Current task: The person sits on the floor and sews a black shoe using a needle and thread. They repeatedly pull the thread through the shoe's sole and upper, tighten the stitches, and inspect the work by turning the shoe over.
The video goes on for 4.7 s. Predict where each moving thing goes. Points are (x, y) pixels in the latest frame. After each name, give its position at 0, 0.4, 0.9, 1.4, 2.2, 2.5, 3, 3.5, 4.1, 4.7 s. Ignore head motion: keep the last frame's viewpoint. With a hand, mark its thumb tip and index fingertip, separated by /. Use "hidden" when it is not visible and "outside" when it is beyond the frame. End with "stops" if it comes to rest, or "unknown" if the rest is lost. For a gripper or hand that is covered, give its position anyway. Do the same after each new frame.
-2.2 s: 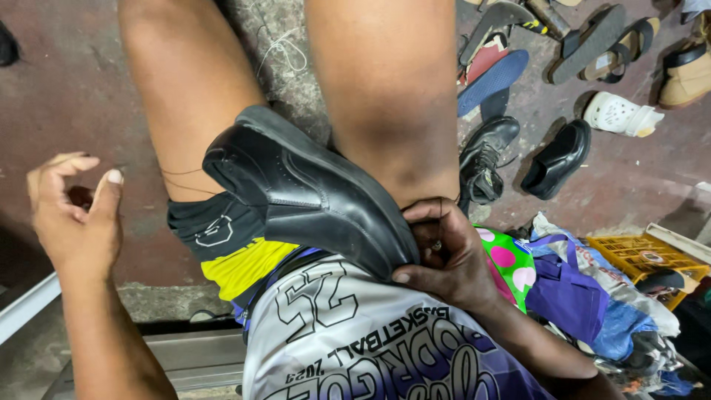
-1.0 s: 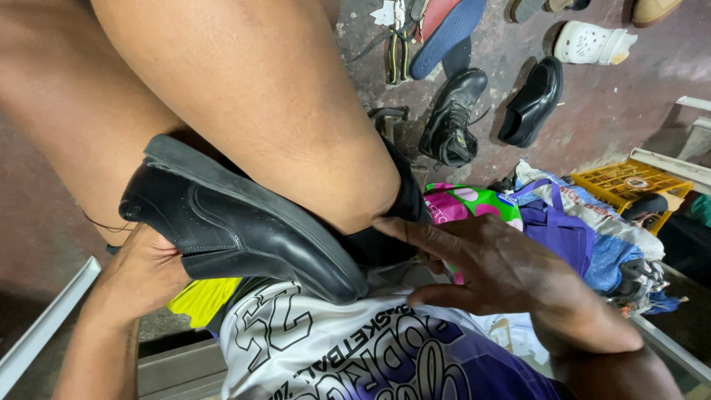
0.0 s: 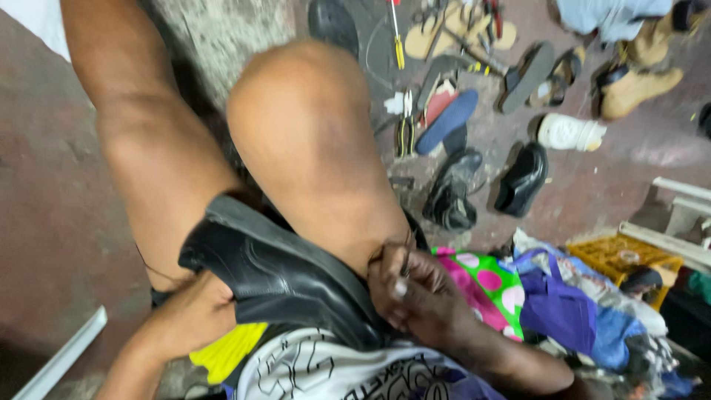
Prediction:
black leather slip-on shoe: (283, 276) (279, 267) (291, 274) (139, 325) outside outside outside outside (196, 322) (302, 285)
wooden-handled sewing awl needle: (403, 270) (380, 256) (396, 251) (491, 260) (495, 279) (484, 278) (452, 301) (428, 279) (391, 305) (413, 301)
black sewing thread: (164, 273) (153, 263) (174, 274) (361, 254) (184, 340) (187, 339) (192, 336) hidden hidden (292, 215)
left hand: (262, 304)/(269, 277) (246, 290)/(258, 281) (267, 310)/(298, 263) outside/(76, 294) outside/(22, 361) outside/(11, 384) outside/(69, 383) (69, 282)/(33, 169) (179, 280)/(149, 200) (273, 303)/(260, 250)
right hand: (399, 279)/(397, 289) (364, 264)/(372, 277) (378, 256)/(381, 267) (501, 228)/(485, 236) (520, 260)/(478, 260) (503, 265)/(467, 260) (462, 274)/(438, 273) (426, 257)/(409, 258) (391, 294)/(375, 287) (407, 339)/(370, 261)

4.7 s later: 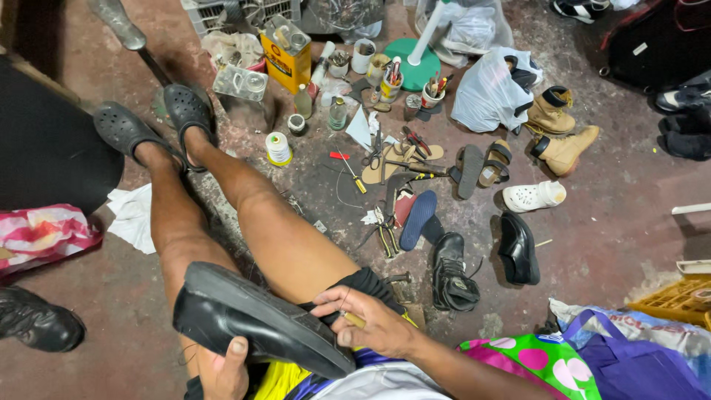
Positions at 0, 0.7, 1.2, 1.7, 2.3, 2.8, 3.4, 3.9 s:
black leather slip-on shoe: (261, 320) (275, 272) (236, 257) (249, 258) (207, 266) (186, 263) (210, 276) (213, 279)
wooden-handled sewing awl needle: (351, 318) (354, 291) (315, 266) (358, 255) (327, 279) (293, 306) (401, 207) hidden
black sewing thread: (253, 273) (208, 323) (180, 334) (183, 340) (176, 347) (223, 319) (257, 338) (251, 326)
left hand: (241, 340)/(236, 308) (172, 344)/(134, 332) (259, 256)/(263, 257) (226, 252)/(248, 263) (173, 268)/(203, 272) (148, 272)/(180, 269) (176, 277)/(203, 279) (170, 277)/(201, 277)
right hand: (340, 337)/(318, 300) (346, 311)/(331, 266) (294, 294)/(291, 252) (355, 250)/(343, 250) (421, 189)/(424, 208) (297, 295)/(291, 313) (401, 184)/(383, 204) (334, 277)/(318, 273)

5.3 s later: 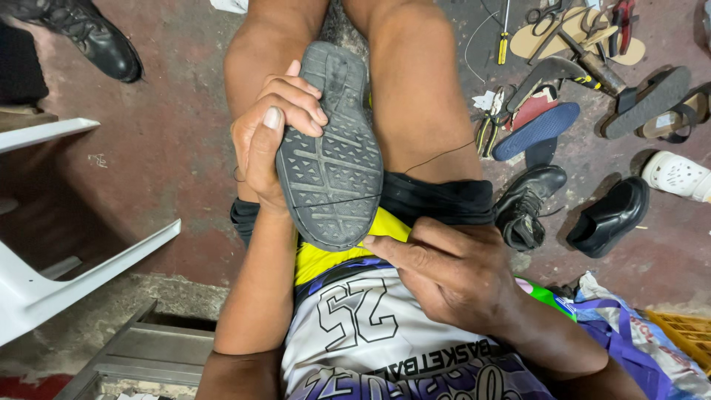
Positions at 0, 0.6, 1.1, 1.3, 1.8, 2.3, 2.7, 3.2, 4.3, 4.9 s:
black leather slip-on shoe: (331, 150) (350, 151) (387, 156) (389, 156) (387, 151) (392, 170) (393, 169) (390, 175) (392, 170) (391, 165)
wooden-handled sewing awl needle: (375, 244) (438, 245) (430, 223) (430, 222) (424, 220) (433, 234) (427, 247) (438, 259) (444, 249) (441, 253)
left hand: (274, 116)/(313, 130) (293, 101)/(332, 120) (355, 103)/(378, 127) (359, 101)/(378, 127) (352, 94)/(376, 120) (383, 154)/(389, 171) (405, 170)/(405, 184) (435, 197)/(423, 197) (430, 264)/(445, 200) (427, 266)/(440, 197)
right hand: (401, 258)/(373, 242) (417, 235)/(416, 220) (423, 231)/(431, 216) (423, 234)/(431, 218) (425, 226)/(430, 213) (443, 243)/(427, 228) (456, 265)/(427, 239) (463, 285)/(441, 256) (457, 260)/(447, 241) (460, 273)/(443, 243)

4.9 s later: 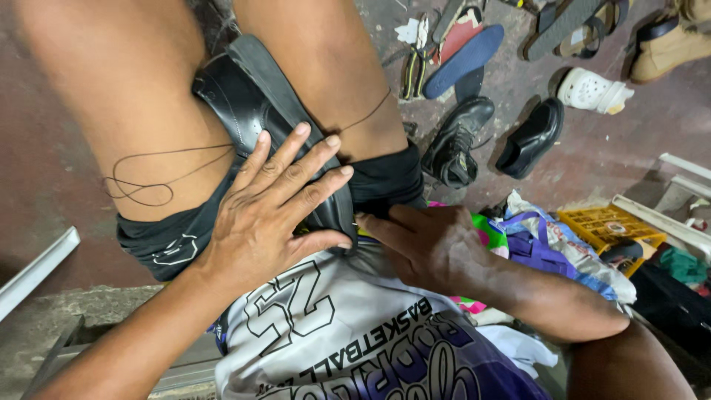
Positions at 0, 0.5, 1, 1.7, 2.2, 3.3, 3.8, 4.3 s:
black leather slip-on shoe: (283, 142) (278, 139) (323, 138) (317, 140) (312, 145) (289, 161) (292, 157) (291, 153)
wooden-handled sewing awl needle: (362, 228) (357, 229) (436, 177) (436, 178) (437, 191) hidden hidden hidden
black sewing thread: (150, 178) (150, 178) (144, 174) (206, 158) (113, 158) (377, 114) stops
left hand: (347, 249)/(348, 172) (347, 237)/(345, 157) (226, 198)/(209, 170) (173, 167)/(175, 167) (258, 121)/(258, 122) (295, 190)/(312, 180) (300, 189)/(316, 181) (302, 185)/(317, 176)
right hand: (385, 244)/(361, 218) (370, 229)/(365, 226) (414, 183)/(409, 175) (416, 183)/(405, 172) (417, 192)/(403, 180) (412, 240)/(384, 202) (410, 247)/(385, 201) (408, 230)/(386, 194)

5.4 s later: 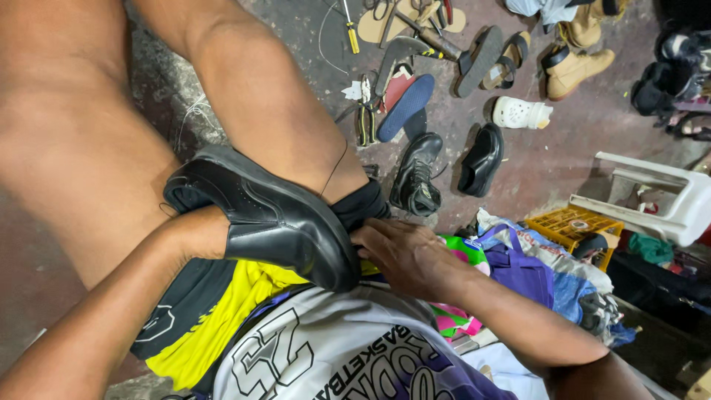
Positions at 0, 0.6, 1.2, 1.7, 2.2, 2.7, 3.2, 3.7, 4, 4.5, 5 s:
black leather slip-on shoe: (267, 217) (263, 218) (293, 212) (282, 215) (271, 214) (264, 213) (259, 215) (266, 217) (262, 217) (259, 222) (251, 217)
wooden-handled sewing awl needle: hidden (392, 231) (408, 234) (378, 245) (408, 254) (365, 263) (368, 253) (371, 244) (373, 244) (376, 244) hidden
black sewing thread: (333, 170) (327, 171) (336, 168) (346, 169) (373, 264) (342, 263) (353, 286) (346, 257) (350, 266) (353, 270) (391, 257)
left hand: (274, 244)/(287, 231) (260, 235)/(273, 217) (392, 257)/(386, 231) (348, 237)/(354, 207) (343, 260)/(364, 223) (352, 291)/(361, 193) (357, 299)/(349, 193) (357, 298)/(353, 193) (356, 271)/(345, 196) (371, 285)/(373, 193) (371, 292)/(369, 191)
right hand: (364, 254)/(361, 244) (369, 242)/(404, 232) (388, 241)/(411, 237) (357, 259)/(349, 240) (407, 263)/(404, 270) (344, 277)/(343, 276) (460, 153)/(469, 149) (365, 254)/(353, 227) (401, 260)/(406, 257) (358, 251)/(354, 244) (512, 132)/(527, 124)

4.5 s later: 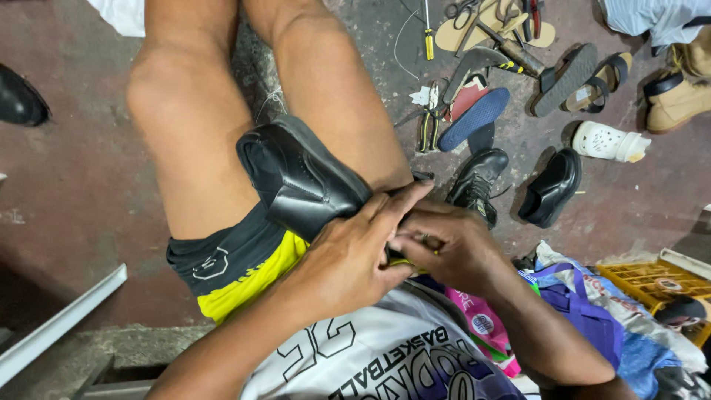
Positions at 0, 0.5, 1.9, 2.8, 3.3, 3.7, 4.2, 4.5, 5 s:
black leather slip-on shoe: (313, 189) (307, 183) (317, 199) (318, 199) (313, 202) (306, 206) (312, 207) (318, 205) (315, 195)
wooden-handled sewing awl needle: (422, 239) hidden (411, 244) (409, 245) (444, 283) (415, 244) (456, 209) (428, 176) (410, 167)
black sewing thread: (394, 258) (436, 261) (234, 181) (172, 185) (173, 183) (170, 193) (177, 190) (164, 186) (151, 185)
left hand: (411, 275)/(428, 179) (409, 282)/(424, 176) (248, 202)/(203, 215) (284, 207)/(297, 200) (301, 218)/(313, 215) (280, 216)/(288, 217) (282, 223)/(303, 216) (286, 216)/(306, 224) (279, 204)/(295, 209)
right hand: (403, 243)/(400, 235) (598, 152)/(619, 146) (372, 271)/(383, 217) (377, 273)/(389, 216) (416, 296)/(425, 211) (391, 272)/(392, 232) (459, 206)/(446, 219) (422, 185)/(416, 199) (397, 167)/(404, 192)

